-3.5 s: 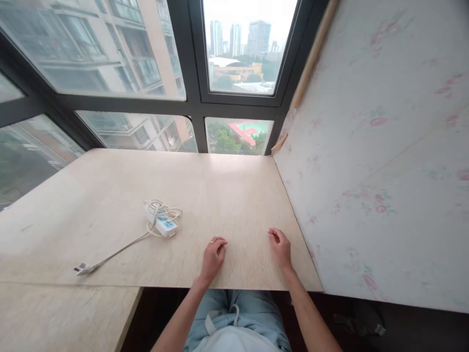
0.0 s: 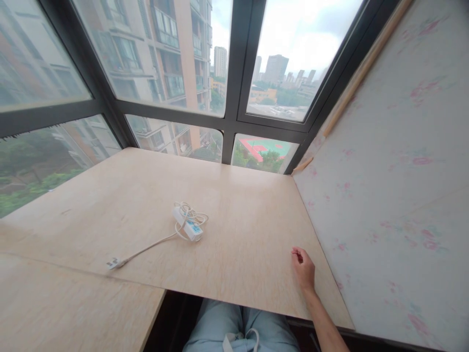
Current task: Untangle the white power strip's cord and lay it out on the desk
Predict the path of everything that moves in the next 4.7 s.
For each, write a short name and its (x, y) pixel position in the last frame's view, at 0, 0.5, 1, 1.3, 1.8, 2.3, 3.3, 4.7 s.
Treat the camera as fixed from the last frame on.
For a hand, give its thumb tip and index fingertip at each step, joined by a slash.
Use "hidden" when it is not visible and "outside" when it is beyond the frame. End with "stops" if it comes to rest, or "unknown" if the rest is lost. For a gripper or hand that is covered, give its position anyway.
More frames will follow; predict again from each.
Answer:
white power strip with cord: (188, 223) (188, 223) (188, 223) (188, 223) (188, 223) (188, 223) (187, 225) (248, 250)
right hand: (294, 253)/(292, 250) (294, 254)/(292, 250) (295, 253)/(293, 249) (295, 253)/(293, 249) (296, 255)/(294, 250) (296, 255)/(293, 250) (295, 256)/(293, 252) (258, 261)/(263, 242)

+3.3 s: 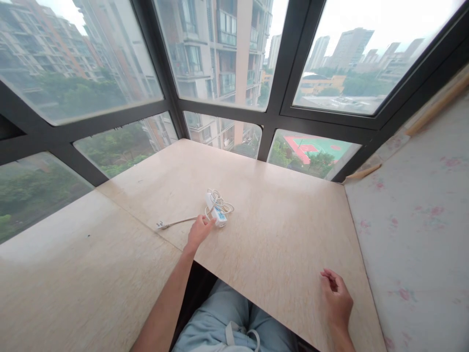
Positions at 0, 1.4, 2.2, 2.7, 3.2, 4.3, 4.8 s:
white power strip with cord: (215, 210) (268, 250) (266, 252) (259, 251) (247, 253) (233, 229) (238, 232)
left hand: (215, 218)/(208, 220) (269, 270)/(263, 260) (253, 255)/(254, 260) (241, 246)/(241, 251) (229, 240)/(228, 241) (231, 208)/(241, 218) (223, 214)/(240, 218)
right hand: (324, 277)/(324, 272) (275, 265)/(286, 247) (261, 257)/(257, 251) (287, 247)/(282, 248) (322, 254)/(324, 257) (303, 249)/(304, 249) (273, 260)/(271, 258)

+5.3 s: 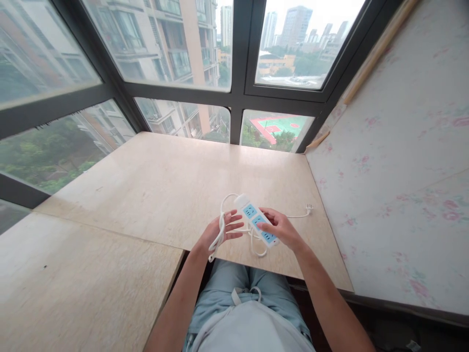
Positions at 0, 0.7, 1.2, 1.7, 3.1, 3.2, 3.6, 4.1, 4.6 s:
white power strip with cord: (256, 220) (288, 210) (263, 216) (257, 221) (267, 231) (262, 231) (257, 227) (161, 192) (179, 204)
left hand: (231, 213)/(237, 212) (242, 234)/(243, 226) (241, 217)/(241, 224) (234, 205)/(237, 210) (256, 224)/(248, 215) (256, 223)/(248, 219) (255, 218)/(246, 219) (186, 198)/(181, 203) (202, 210)/(196, 211)
right hand: (258, 225)/(254, 211) (300, 210)/(292, 204) (278, 214)/(265, 213) (276, 229)/(260, 216) (273, 237)/(264, 223) (270, 239)/(261, 224) (263, 214)/(261, 220) (285, 211)/(282, 214) (307, 187)/(296, 199)

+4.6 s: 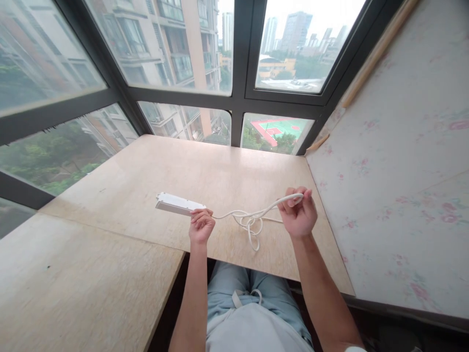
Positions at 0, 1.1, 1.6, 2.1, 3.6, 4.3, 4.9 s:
white power strip with cord: (180, 205) (181, 215) (186, 207) (190, 208) (205, 206) (214, 209) (312, 204)
left hand: (203, 211)/(197, 212) (203, 222)/(196, 221) (203, 219)/(197, 217) (216, 231)/(217, 219) (237, 221)/(237, 223) (212, 210)/(212, 209) (204, 212)/(206, 216)
right hand: (306, 190)/(295, 201) (254, 216)/(263, 226) (273, 198)/(272, 209) (283, 206)/(279, 213) (227, 235)/(219, 233) (240, 222)/(234, 226) (317, 159)/(320, 162)

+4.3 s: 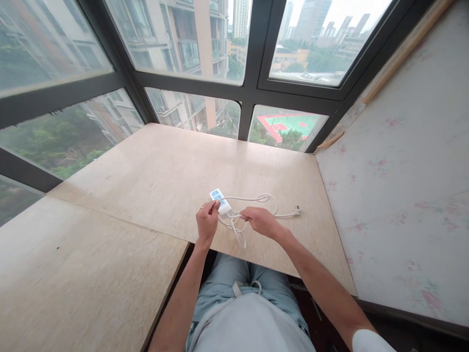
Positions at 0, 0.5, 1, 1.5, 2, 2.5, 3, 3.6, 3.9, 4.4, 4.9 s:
white power strip with cord: (221, 202) (326, 203) (382, 176) (301, 133) (206, 151) (235, 157) (250, 165) (236, 172) (230, 177) (230, 176) (237, 177)
left hand: (219, 203)/(219, 202) (210, 204)/(212, 209) (198, 204)/(198, 208) (203, 209)/(194, 203) (203, 219)/(198, 215) (226, 226)/(235, 221) (207, 232)/(215, 224) (217, 223)/(213, 223) (213, 226)/(211, 225) (224, 215)/(221, 215) (242, 209)/(240, 211)
right hand: (246, 217)/(240, 220) (338, 155)/(341, 160) (414, 138)/(430, 133) unknown

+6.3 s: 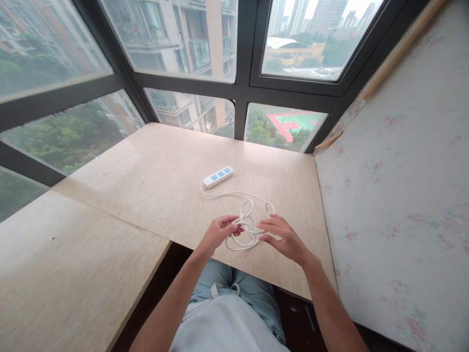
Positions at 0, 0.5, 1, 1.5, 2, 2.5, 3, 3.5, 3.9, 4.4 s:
left hand: (241, 223)/(241, 218) (252, 220)/(250, 205) (236, 202)/(234, 200) (226, 195)/(224, 197) (219, 191)/(217, 195) (217, 193)/(215, 197) (212, 191)/(209, 194) (198, 178)/(193, 182) (190, 181)/(185, 184) (196, 191)/(191, 196)
right hand: (261, 235)/(255, 227) (258, 214)/(255, 218) (297, 213)/(285, 208) (333, 212)/(318, 219) (362, 208)/(337, 219) (347, 216)/(336, 207) (350, 211)/(325, 198) (380, 217)/(353, 212) (338, 217)/(339, 208) (293, 224)/(292, 220)

